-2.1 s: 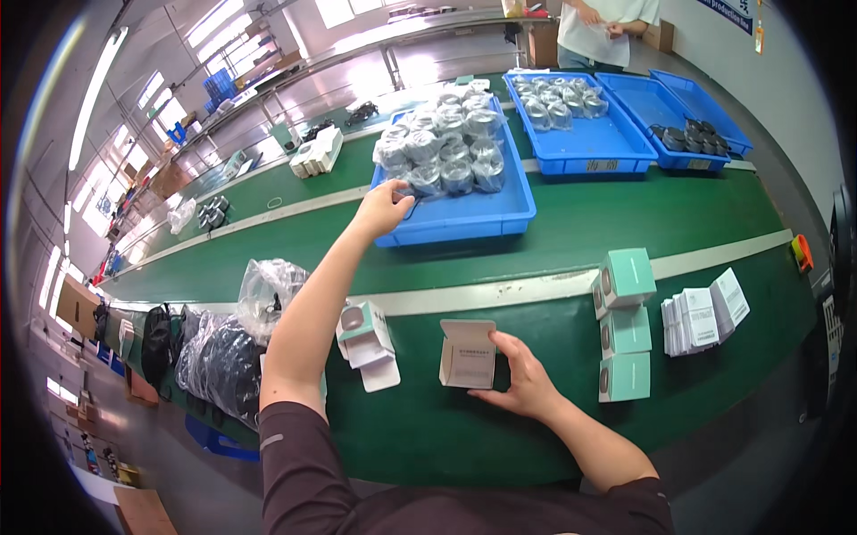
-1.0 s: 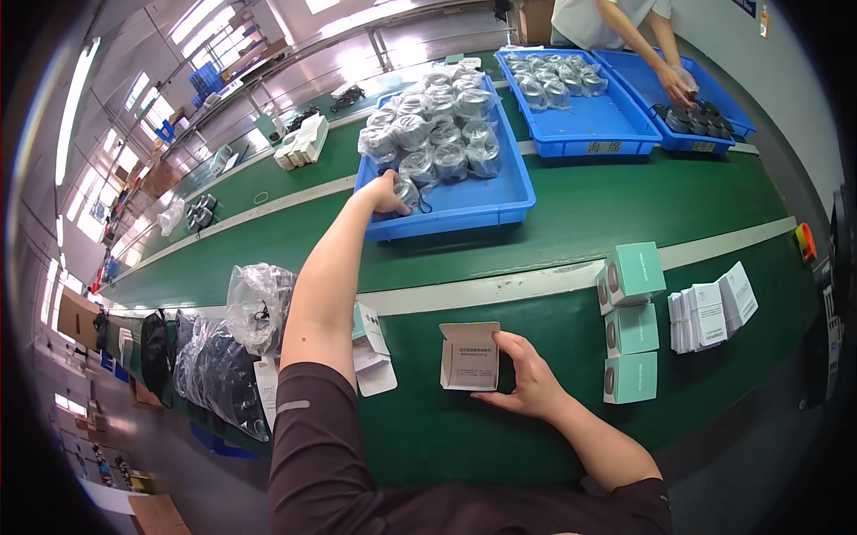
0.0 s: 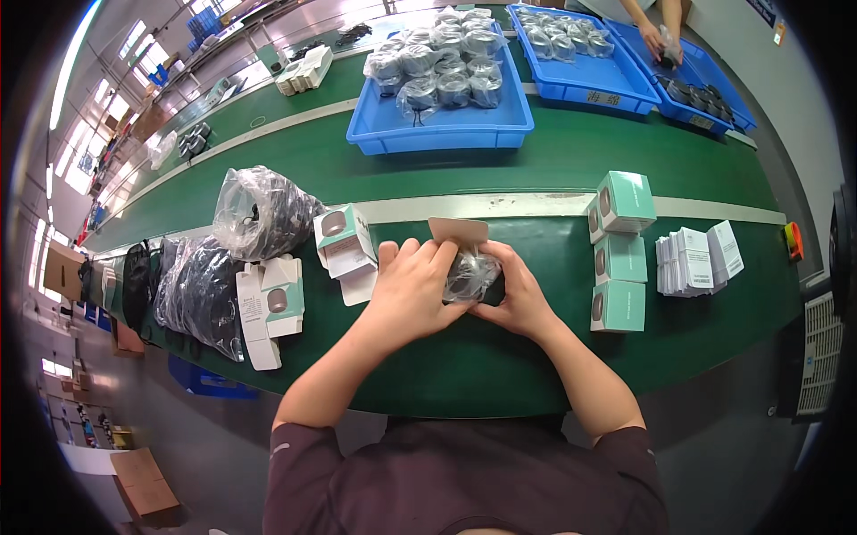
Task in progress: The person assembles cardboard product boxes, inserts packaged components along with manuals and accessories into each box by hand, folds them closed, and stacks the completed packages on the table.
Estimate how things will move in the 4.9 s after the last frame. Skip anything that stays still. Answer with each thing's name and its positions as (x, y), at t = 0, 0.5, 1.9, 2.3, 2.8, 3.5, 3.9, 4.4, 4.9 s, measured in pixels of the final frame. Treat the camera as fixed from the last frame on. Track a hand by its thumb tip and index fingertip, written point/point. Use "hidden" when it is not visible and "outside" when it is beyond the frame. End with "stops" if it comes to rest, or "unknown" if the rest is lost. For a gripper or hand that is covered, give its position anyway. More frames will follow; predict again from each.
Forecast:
mint green product box: (469, 267) (464, 264) (470, 258) (479, 253) (488, 256) (469, 264) stops
plastic-wrapped round speaker: (469, 274) (469, 274) (470, 267) (477, 264) (486, 267) (465, 274) stops
left hand: (465, 302)/(451, 248) (469, 291)/(447, 256) (271, 207)/(265, 201) (265, 214)/(269, 206) (280, 195)/(279, 186) (447, 254)/(443, 246) (439, 260)/(436, 249) (441, 263)/(432, 252) (444, 251)/(441, 238)
right hand: (467, 304)/(481, 245) (464, 308)/(480, 246) (480, 283)/(496, 232) (491, 279)/(503, 227) (498, 277)/(511, 229) (479, 288)/(490, 240) stops

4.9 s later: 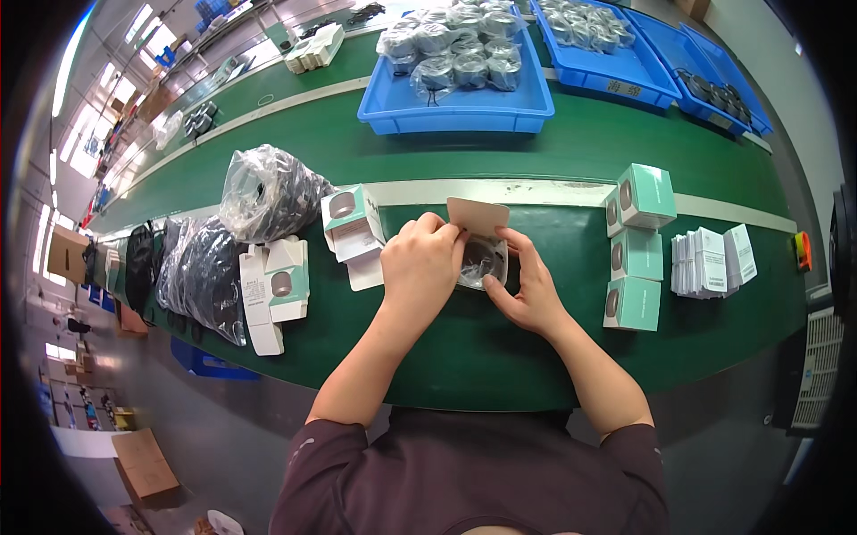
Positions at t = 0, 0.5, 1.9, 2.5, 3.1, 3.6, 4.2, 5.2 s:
mint green product box: (481, 250) (485, 247) (477, 251) (475, 261) (474, 261) (476, 260) (513, 270) (654, 249)
left hand: (458, 238)/(455, 223) (466, 267)/(461, 231) (464, 253)/(457, 216) (465, 294)/(466, 271) (464, 295)/(466, 277) (465, 292)/(470, 276) (439, 280)/(438, 254) (285, 273)/(242, 261)
right hand: (489, 280)/(501, 231) (491, 278)/(506, 227) (491, 263)/(501, 242) (481, 297)/(475, 269) (484, 303)/(472, 273) (490, 282)/(479, 266) (509, 301)/(531, 259) (536, 277)/(540, 256)

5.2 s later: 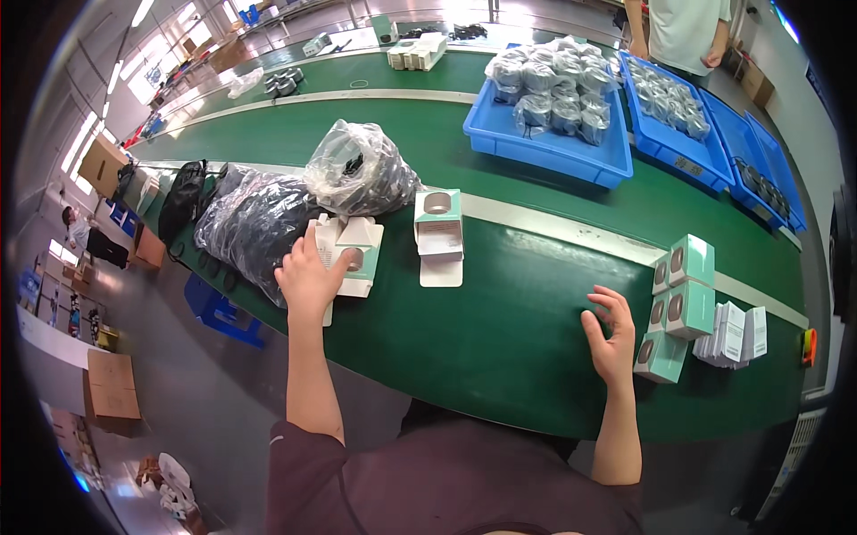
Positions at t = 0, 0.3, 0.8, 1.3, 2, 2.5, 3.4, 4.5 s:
mint green product box: (345, 261) (344, 261) (323, 264) (523, 281) (576, 295) (556, 301) (547, 317) (565, 283)
left hand: (351, 251)/(308, 226) (355, 256)/(304, 228) (311, 233)/(303, 232) (503, 261)/(494, 225) (571, 310)/(574, 264) (536, 301)/(530, 247) (545, 315)/(536, 311) (364, 157)/(363, 156)
right hand: (589, 314)/(596, 297) (628, 306)/(634, 288) (625, 306)/(638, 283) (553, 311)/(549, 282) (554, 309)/(593, 284) (527, 337)/(597, 288) (528, 345)/(548, 308) (543, 322)/(595, 268)

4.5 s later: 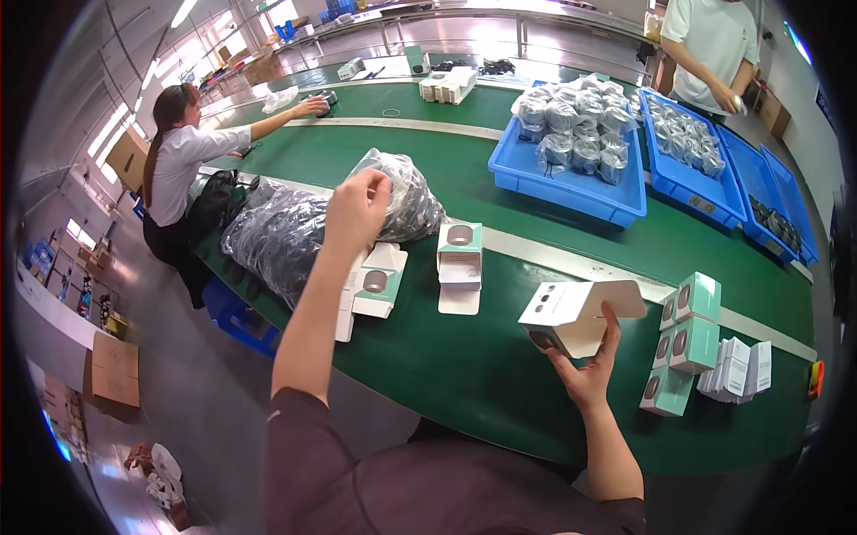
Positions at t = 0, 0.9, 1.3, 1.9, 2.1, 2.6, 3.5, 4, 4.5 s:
mint green product box: (573, 317) (560, 317) (560, 317) (551, 319) (537, 321) (547, 319) (553, 318) (557, 313) (560, 305)
white paper manual: hidden hidden hidden (460, 264) (512, 292) (529, 304) (552, 323) (556, 318) (559, 317)
plastic-wrapped round speaker: (556, 151) (556, 151) (556, 151) (556, 151) (556, 151) (556, 151) (547, 152) (556, 144) (537, 299)
left hand: (392, 188)/(390, 187) (461, 297)/(458, 273) (457, 288)/(452, 277) (447, 276)/(445, 270) (484, 317)/(488, 308) (528, 353)/(528, 348) (555, 173)/(534, 138) (559, 162)/(541, 126) (561, 323)/(523, 259)
right hand: (550, 354)/(603, 303) (542, 352)/(586, 301) (541, 353)/(585, 302) (535, 358)/(577, 303) (527, 362)/(565, 305) (531, 360)/(566, 308) (545, 356)/(576, 309) (547, 350)/(580, 302) (545, 348)/(577, 299)

